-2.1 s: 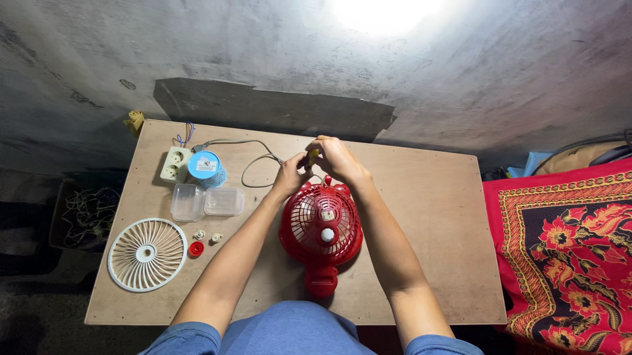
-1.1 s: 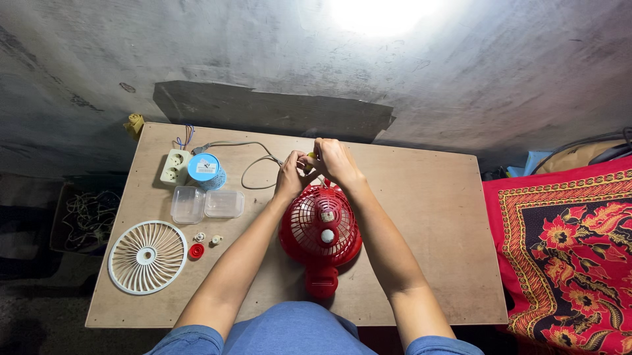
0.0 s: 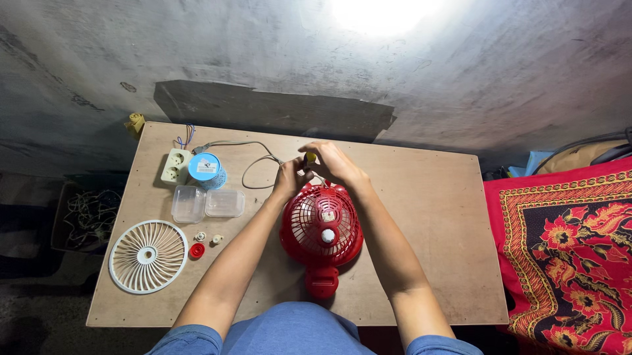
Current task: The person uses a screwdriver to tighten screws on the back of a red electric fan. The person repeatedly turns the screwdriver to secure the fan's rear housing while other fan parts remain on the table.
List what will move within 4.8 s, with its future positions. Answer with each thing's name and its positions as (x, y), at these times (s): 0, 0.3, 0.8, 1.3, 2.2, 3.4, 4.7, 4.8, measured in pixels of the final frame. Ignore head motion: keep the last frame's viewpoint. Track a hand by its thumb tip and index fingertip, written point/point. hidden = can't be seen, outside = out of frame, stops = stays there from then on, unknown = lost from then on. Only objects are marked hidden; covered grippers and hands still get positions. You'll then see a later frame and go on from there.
left hand: (310, 173)/(309, 166) (318, 173)/(305, 153) (312, 174)/(311, 167) (316, 169)/(308, 162) (310, 171)/(307, 165) (324, 172)/(305, 152) (314, 172)/(310, 163) (315, 174)/(312, 165)
right hand: (306, 164)/(300, 149) (304, 160)/(316, 155) (311, 165)/(302, 149) (306, 159)/(319, 152) (304, 162)/(308, 144) (311, 161)/(315, 150) (312, 164)/(308, 147) (316, 163)/(310, 156)

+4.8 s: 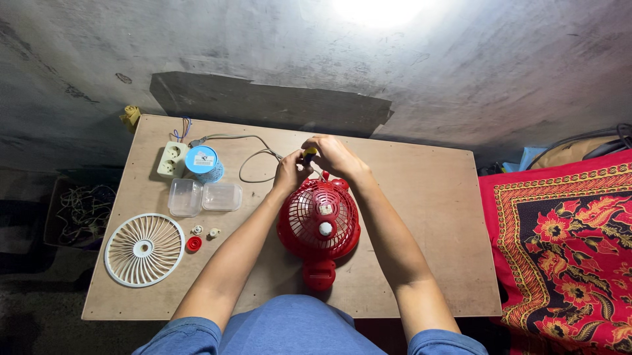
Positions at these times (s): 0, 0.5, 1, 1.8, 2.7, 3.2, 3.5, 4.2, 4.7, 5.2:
yellow and black screwdriver: (309, 155) (310, 153) (313, 151) (310, 150) (312, 151) (312, 152) (298, 164) (301, 159) (300, 161) (287, 192)
left hand: (311, 168)/(308, 159) (310, 164)/(304, 157) (309, 170)/(308, 153) (313, 168)/(310, 150) (316, 171)/(311, 150) (281, 154)/(287, 149) (274, 153)/(279, 150) (242, 123)/(230, 117) (236, 114)/(235, 113) (221, 152)/(223, 148)
right hand: (312, 157)/(307, 150) (301, 156)/(308, 138) (308, 151)/(316, 143) (312, 153)/(317, 143) (306, 152)/(315, 145) (325, 158)/(329, 134) (300, 174)/(297, 156) (300, 168)/(305, 153) (299, 172)/(303, 154) (290, 207)/(289, 188)

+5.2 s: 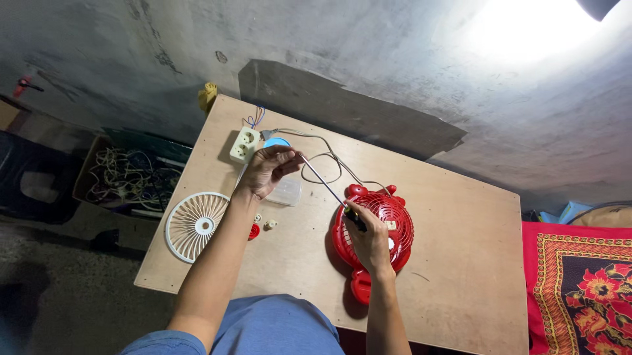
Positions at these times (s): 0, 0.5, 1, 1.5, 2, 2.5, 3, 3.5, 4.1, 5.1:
yellow and black screwdriver: (344, 204) (343, 209) (347, 215) (350, 215) (357, 205) (382, 206) (377, 206) (359, 210) (347, 214) (342, 224)
small metal screw: (299, 153) (297, 165) (295, 180) (304, 169) (300, 161) (319, 184) hidden hidden hidden hidden
left hand: (290, 154)/(292, 151) (289, 163)/(292, 160) (291, 177)/(295, 176) (299, 172)/(308, 161) (313, 174)/(319, 173) (323, 187)/(331, 186) (343, 225)/(346, 211) (333, 226)/(337, 220) (329, 230)/(333, 224) (338, 228)/(341, 211)
right hand: (343, 219)/(347, 200) (346, 224)/(347, 205) (351, 229)/(351, 209) (351, 230)/(355, 208) (367, 220)/(402, 209) (401, 211)/(404, 202) (365, 213)/(369, 203) (348, 214)/(355, 207) (340, 219)/(345, 210) (341, 226)/(341, 214)

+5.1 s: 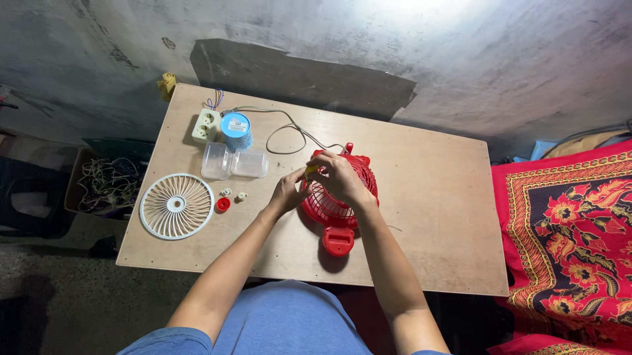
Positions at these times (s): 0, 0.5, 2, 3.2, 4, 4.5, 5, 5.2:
right hand: (310, 176)/(309, 164) (300, 168)/(310, 146) (302, 163)/(321, 161) (307, 167)/(306, 157) (307, 168)/(304, 157) (300, 166)/(306, 147) (304, 163)/(323, 162) (305, 160)/(319, 151)

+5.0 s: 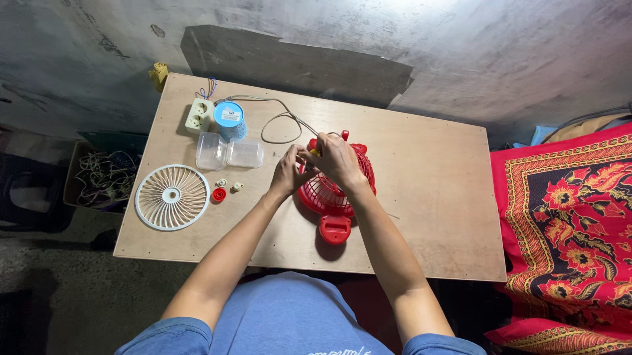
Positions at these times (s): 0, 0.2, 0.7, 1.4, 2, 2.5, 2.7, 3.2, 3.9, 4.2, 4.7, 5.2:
right hand: (302, 153)/(322, 153) (303, 150)/(317, 140) (302, 153)/(317, 151) (305, 158)/(310, 149) (308, 160)/(304, 150) (299, 157)/(304, 143) (307, 161)/(301, 149) (301, 157)/(310, 135) (303, 155)/(323, 151) (310, 163)/(301, 145) (302, 157)/(321, 151) (305, 159)/(304, 147)

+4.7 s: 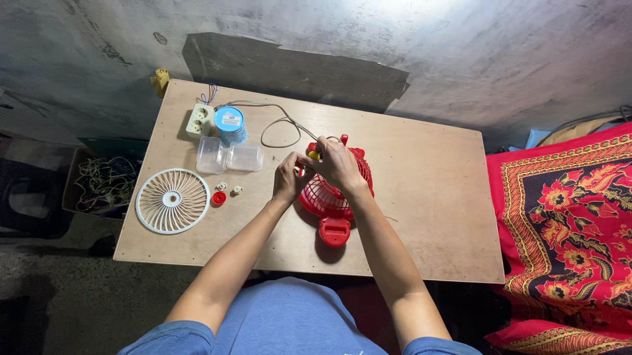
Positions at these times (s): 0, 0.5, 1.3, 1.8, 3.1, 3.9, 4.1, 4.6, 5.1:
right hand: (302, 159)/(320, 154) (305, 161)/(304, 149) (308, 160)/(302, 152) (308, 164)/(303, 142) (304, 157)/(316, 152) (301, 157)/(311, 152) (305, 159)/(310, 144) (301, 156)/(311, 152) (307, 162)/(307, 151)

